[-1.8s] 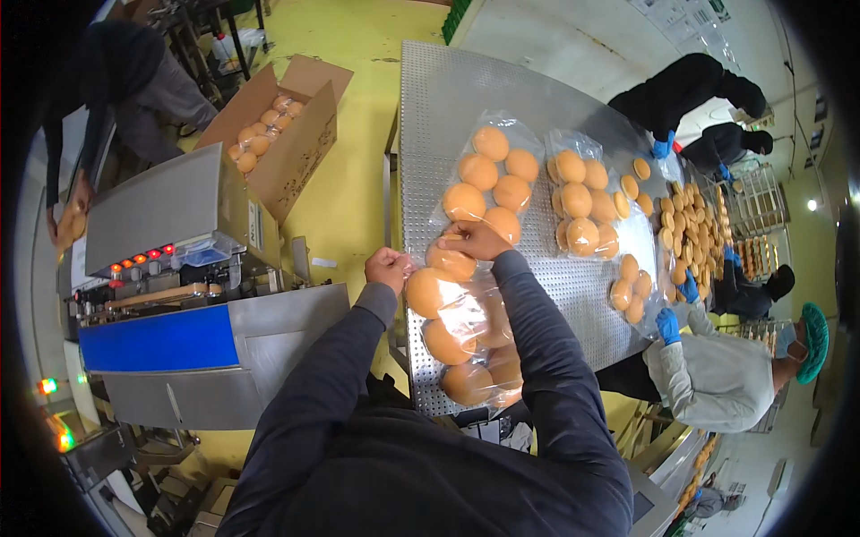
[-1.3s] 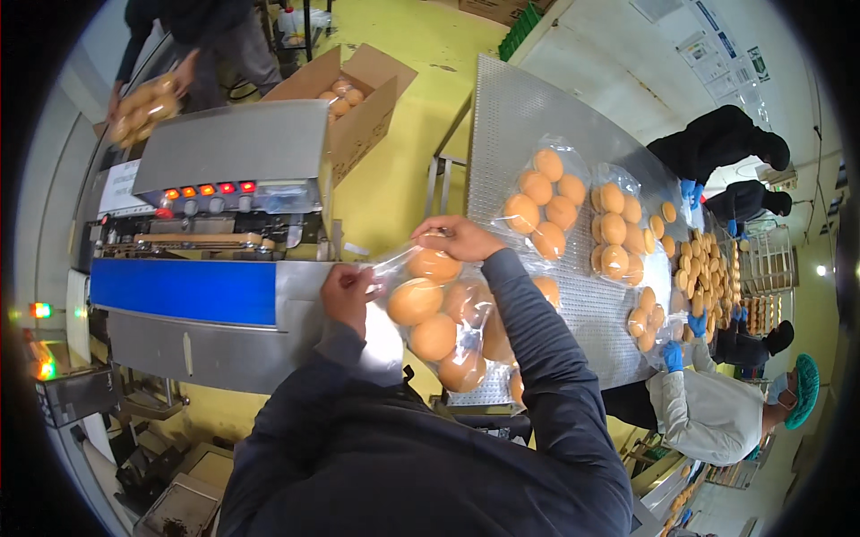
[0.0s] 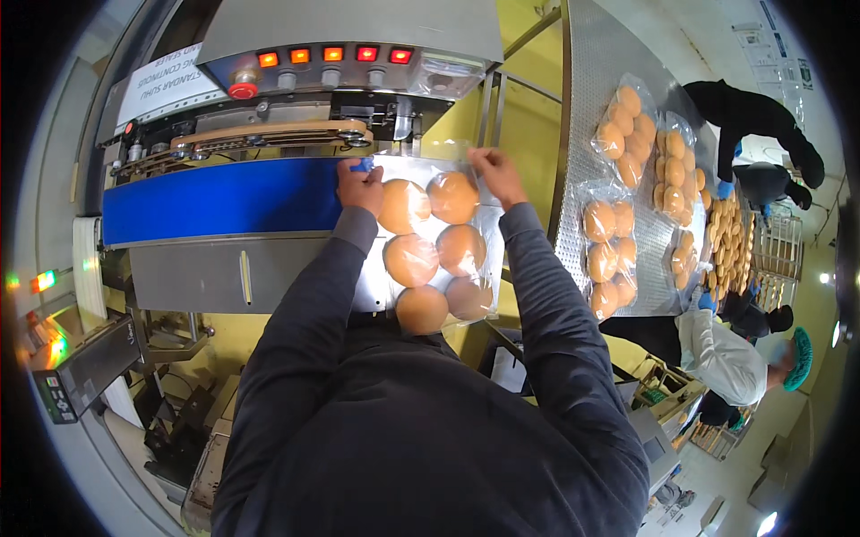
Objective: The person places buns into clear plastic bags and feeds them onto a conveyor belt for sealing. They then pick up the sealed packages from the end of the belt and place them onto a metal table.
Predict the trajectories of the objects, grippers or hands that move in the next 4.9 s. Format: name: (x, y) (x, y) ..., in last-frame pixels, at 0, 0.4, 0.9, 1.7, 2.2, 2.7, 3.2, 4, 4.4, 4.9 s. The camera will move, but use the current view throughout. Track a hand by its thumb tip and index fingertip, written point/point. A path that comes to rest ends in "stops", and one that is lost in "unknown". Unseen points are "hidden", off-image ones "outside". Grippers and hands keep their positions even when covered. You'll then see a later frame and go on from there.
clear bag of six buns: (435, 250) (432, 248) (439, 239) (439, 233) (439, 234) (441, 230) (411, 228) (337, 227) (294, 229) (241, 229)
left hand: (376, 170)/(365, 166) (367, 165)/(363, 169) (381, 165)/(374, 174) (403, 149)/(388, 154) (405, 151)/(397, 159) (390, 153)/(391, 159) (355, 153)/(356, 161) (294, 175)/(283, 180) (270, 229)/(265, 217) (219, 229)/(218, 215)
right hand: (477, 150)/(480, 156) (462, 158)/(468, 150) (467, 146)/(469, 149) (499, 155)/(503, 151) (499, 150)/(494, 155) (504, 144)/(498, 151) (474, 140)/(474, 145) (388, 153)/(402, 150) (329, 221)/(356, 207) (324, 248)/(325, 254)

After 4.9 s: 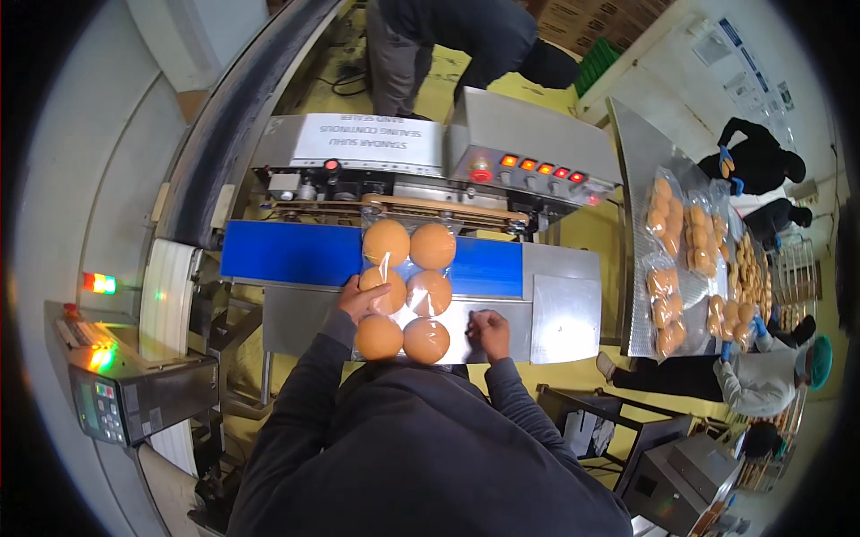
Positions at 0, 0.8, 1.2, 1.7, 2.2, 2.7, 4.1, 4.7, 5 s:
clear bag of six buns: (406, 291) (340, 283) (346, 288) (249, 423) (163, 467) hidden (202, 183) stops
clear bag of six buns: (665, 309) (665, 309) (665, 309) (665, 309) (665, 309) (665, 309) (582, 313) (551, 317) (562, 316)
left hand: (388, 287)/(375, 277) (309, 279)/(310, 272) (317, 302)/(319, 293) (243, 433)/(242, 434) (188, 453)/(187, 457) (419, 384)/(422, 380) (548, 274)/(548, 278) (520, 250)/(514, 257) (528, 255)/(518, 260)
right hand: (476, 314)/(475, 319) (480, 310)/(478, 313) (434, 296)/(429, 298) (404, 288)/(400, 286) (439, 276)/(435, 270) (558, 281)/(555, 281) (585, 255)/(586, 250) (565, 262)/(568, 259) (597, 228)/(600, 232)

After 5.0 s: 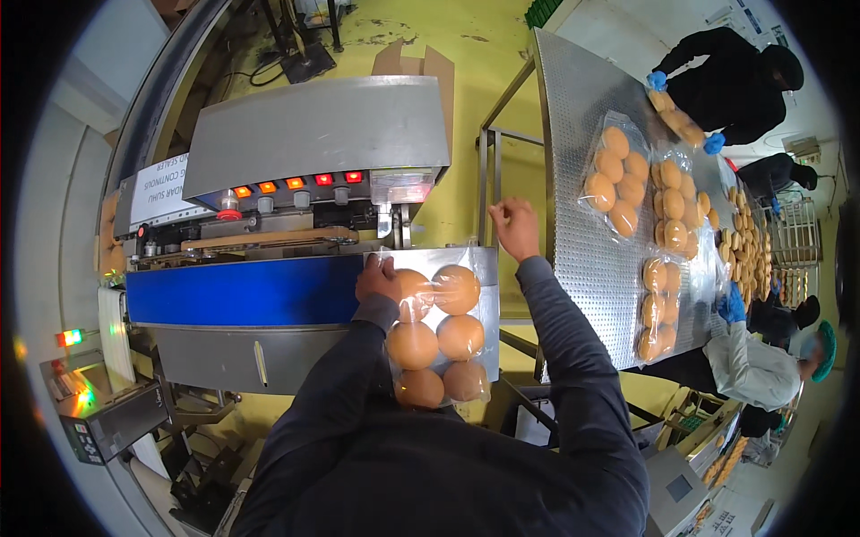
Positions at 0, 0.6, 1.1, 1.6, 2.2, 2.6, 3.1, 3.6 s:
clear bag of six buns: (437, 336) (424, 319) (433, 317) (433, 317) (433, 318) (394, 316) (343, 319) (291, 325)
left hand: (392, 259)/(383, 264) (364, 242)/(361, 250) (390, 234)/(387, 239) (387, 226)/(389, 229) (375, 249)/(375, 255) (331, 249)/(336, 254) (288, 255)/(292, 266) (278, 323)/(276, 309)
right hand: (489, 213)/(496, 217) (465, 230)/(462, 233) (481, 231)/(479, 234) (487, 227)/(482, 230) (484, 226)/(479, 231) (446, 221)/(445, 226) (397, 224)/(398, 226) (332, 315)/(350, 300)

